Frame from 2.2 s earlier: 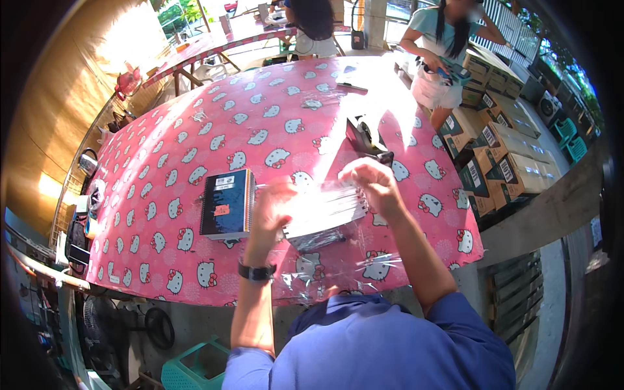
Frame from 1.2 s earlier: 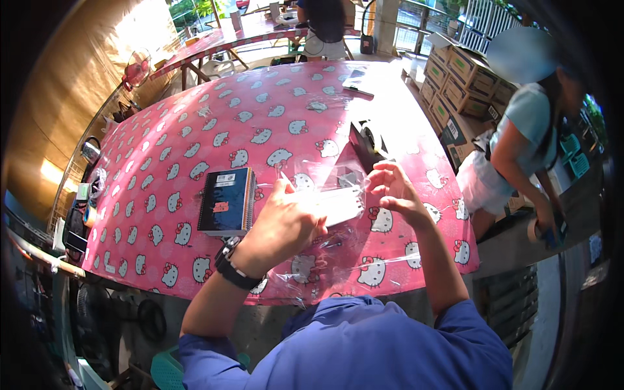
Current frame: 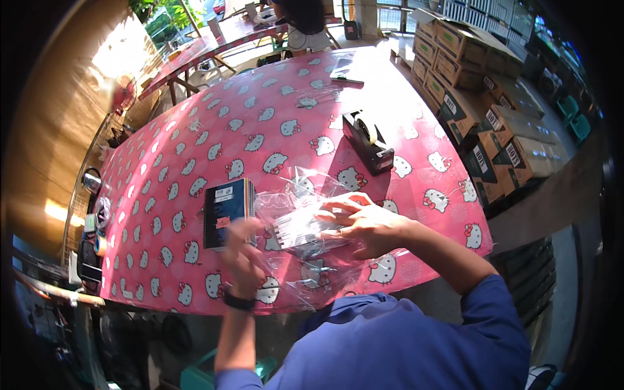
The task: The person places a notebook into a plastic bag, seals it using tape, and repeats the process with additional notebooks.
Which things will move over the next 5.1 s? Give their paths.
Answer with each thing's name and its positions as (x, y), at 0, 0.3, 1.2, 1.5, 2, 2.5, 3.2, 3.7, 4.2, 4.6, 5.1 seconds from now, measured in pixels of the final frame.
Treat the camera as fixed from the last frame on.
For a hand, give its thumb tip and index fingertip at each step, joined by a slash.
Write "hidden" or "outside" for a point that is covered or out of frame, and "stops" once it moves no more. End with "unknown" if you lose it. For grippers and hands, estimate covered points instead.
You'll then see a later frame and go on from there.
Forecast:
notebook stack with purple cover: (304, 229) (316, 233) (330, 226) (327, 227) (330, 234) (332, 232) (321, 230) (321, 230) (317, 234) (317, 233) (322, 227)
clear plastic wrap: (302, 205) (310, 203) (324, 208) (317, 211) (316, 215) (323, 207) (316, 215) (319, 221) (322, 230) (319, 232) (318, 220)
left hand: (257, 248)/(257, 221) (317, 284)/(315, 238) (316, 280)/(318, 242) (315, 281)/(318, 242) (319, 276)/(327, 235) (323, 268)/(333, 227) (308, 210)/(304, 208) (295, 198)/(292, 198) (307, 252)/(307, 206) (306, 250)/(308, 240) (312, 204)/(308, 201)
right hand: (355, 253)/(320, 237) (361, 262)/(322, 246) (391, 163)/(390, 169) (360, 168)/(362, 175) (325, 222)/(346, 209) (326, 221)/(349, 205) (319, 204)/(307, 156) (301, 194)/(294, 190) (341, 244)/(317, 214) (336, 241)/(330, 237) (320, 205)/(326, 197)

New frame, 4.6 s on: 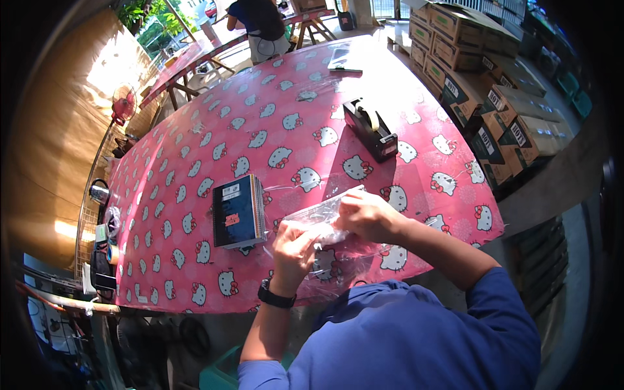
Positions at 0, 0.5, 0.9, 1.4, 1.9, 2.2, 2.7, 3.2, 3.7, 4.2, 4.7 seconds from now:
notebook stack with purple cover: (325, 222) (330, 216) (326, 209) (333, 218) (330, 219) (331, 219) (335, 214) (413, 191) (427, 118) (425, 107) (425, 107)
clear plastic wrap: (325, 219) (326, 207) (324, 209) (330, 217) (328, 218) (329, 218) (333, 213) (416, 186) (427, 118) (425, 107) (425, 107)
clear plastic wrap: (346, 261) (346, 261) (346, 261) (346, 261) (346, 261) (346, 261) (346, 261) (346, 261) (346, 261) (342, 221) (334, 232)
left hand: (315, 240)/(316, 230) (318, 194)/(314, 191) (334, 247)/(331, 244) (344, 251)/(304, 243) (343, 250)/(304, 242) (343, 248)/(304, 241) (336, 237)/(302, 234) (400, 222)/(393, 192) (353, 214)/(348, 208) (334, 230)/(315, 210) (217, 234)/(205, 234)
right hand: (344, 229)/(338, 225) (326, 194)/(331, 186) (344, 245)/(348, 242) (373, 157)/(365, 155) (394, 138)/(397, 142) (363, 194)/(364, 197) (351, 196)/(355, 174) (476, 179)/(440, 185) (445, 132)/(437, 137) (356, 217)/(353, 193) (322, 210)/(320, 195)

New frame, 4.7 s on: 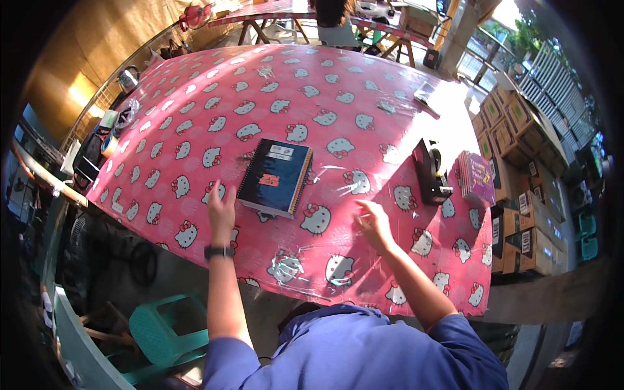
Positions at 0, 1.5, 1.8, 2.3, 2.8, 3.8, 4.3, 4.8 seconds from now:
notebook stack with blue cover: (275, 176) (360, 243) (359, 227) (353, 230) (357, 228) (356, 229) (350, 231) (355, 230)
clear plastic wrap: (336, 234) (336, 234) (336, 234) (372, 244) (340, 226) (342, 223) (328, 222) (336, 226)
left hand: (233, 187)/(217, 181) (343, 258)/(336, 233) (349, 216)/(347, 221) (335, 217)/(335, 224) (356, 248)/(319, 206) (348, 251)/(323, 213) (343, 251)/(319, 216) (349, 251)/(321, 213)
right hand: (353, 218)/(357, 203) (377, 273)/(383, 237) (426, 254)/(437, 251) (420, 276)/(419, 269) (331, 279)/(330, 271) (395, 186)/(388, 177) (371, 173)/(376, 182) (384, 183)/(394, 185)

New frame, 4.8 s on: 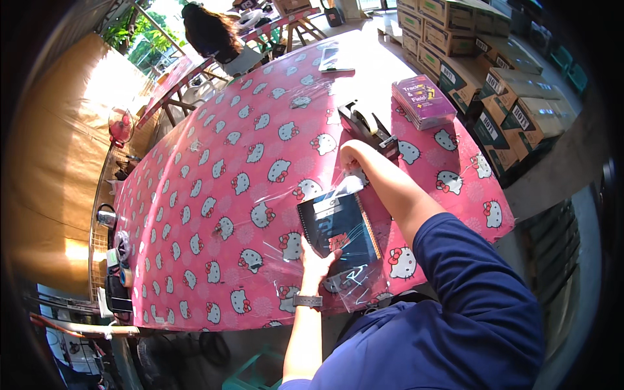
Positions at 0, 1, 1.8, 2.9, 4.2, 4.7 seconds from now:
clear plastic wrap: (337, 226) (329, 238) (337, 245) (319, 239) (336, 233) (338, 235)
left hand: (341, 252)/(301, 233) (322, 245)/(303, 233) (318, 245)/(307, 231) (283, 269)/(268, 267) (319, 250)/(314, 228) (334, 254)/(321, 224)
right hand: (345, 168)/(353, 165) (348, 256)/(336, 233) (359, 241)/(366, 225) (345, 243)/(343, 217) (350, 241)/(337, 240) (341, 263)/(322, 218)

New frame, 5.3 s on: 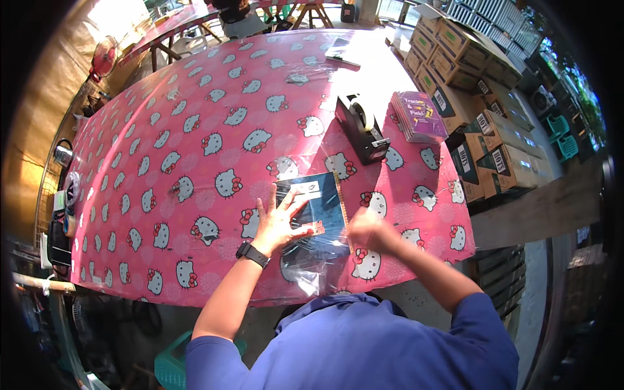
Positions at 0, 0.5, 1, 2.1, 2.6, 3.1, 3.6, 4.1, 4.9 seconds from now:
notebook stack with blue cover: (312, 216) (312, 216) (312, 216) (317, 193) (315, 212) (317, 220) (317, 220) (314, 222) (322, 219)
clear plastic wrap: (312, 224) (315, 219) (313, 221) (319, 158) (314, 203) (338, 199) (318, 196) (311, 200) (319, 202)
left hand: (315, 235)/(307, 198) (315, 233)/(306, 196) (320, 233)/(311, 194) (305, 215)/(281, 175) (308, 241)/(285, 204) (293, 244)/(279, 230) (284, 173)/(272, 145) (294, 268)/(292, 244) (303, 277)/(308, 235)
right hand: (355, 236)/(351, 237) (385, 132)/(390, 128) (368, 166)/(374, 161) (348, 216)/(353, 166) (342, 237)/(351, 184) (383, 218)/(389, 205) (380, 210)/(389, 166) (348, 251)/(333, 225) (363, 148)/(360, 152)

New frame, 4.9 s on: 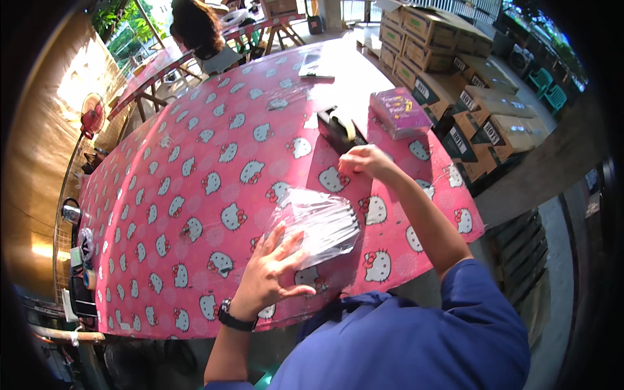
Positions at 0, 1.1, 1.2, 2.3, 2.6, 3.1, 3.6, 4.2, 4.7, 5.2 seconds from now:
notebook stack with blue cover: (320, 234) (327, 235) (327, 238) (319, 235) (319, 235) (314, 238) (316, 237) (312, 238) (322, 221) (316, 224)
clear plastic wrap: (314, 219) (313, 225) (313, 226) (312, 214) (314, 219) (310, 228) (314, 233) (310, 235) (319, 216) (316, 222)
left hand: (314, 290)/(310, 252) (311, 285)/(317, 244) (310, 284)/(317, 245) (300, 221)/(289, 191) (307, 219)/(303, 207) (301, 230)/(297, 218) (308, 251)/(304, 233) (301, 243)/(298, 239) (297, 221)/(286, 212) (350, 249)/(326, 217)
right hand: (348, 159)/(347, 162) (308, 227)/(323, 215) (311, 231)/(326, 212) (326, 212)/(319, 195) (315, 192)/(306, 184) (341, 257)/(310, 200) (334, 242)/(321, 231) (326, 232)/(324, 229) (301, 202)/(317, 202) (367, 138)/(373, 142)

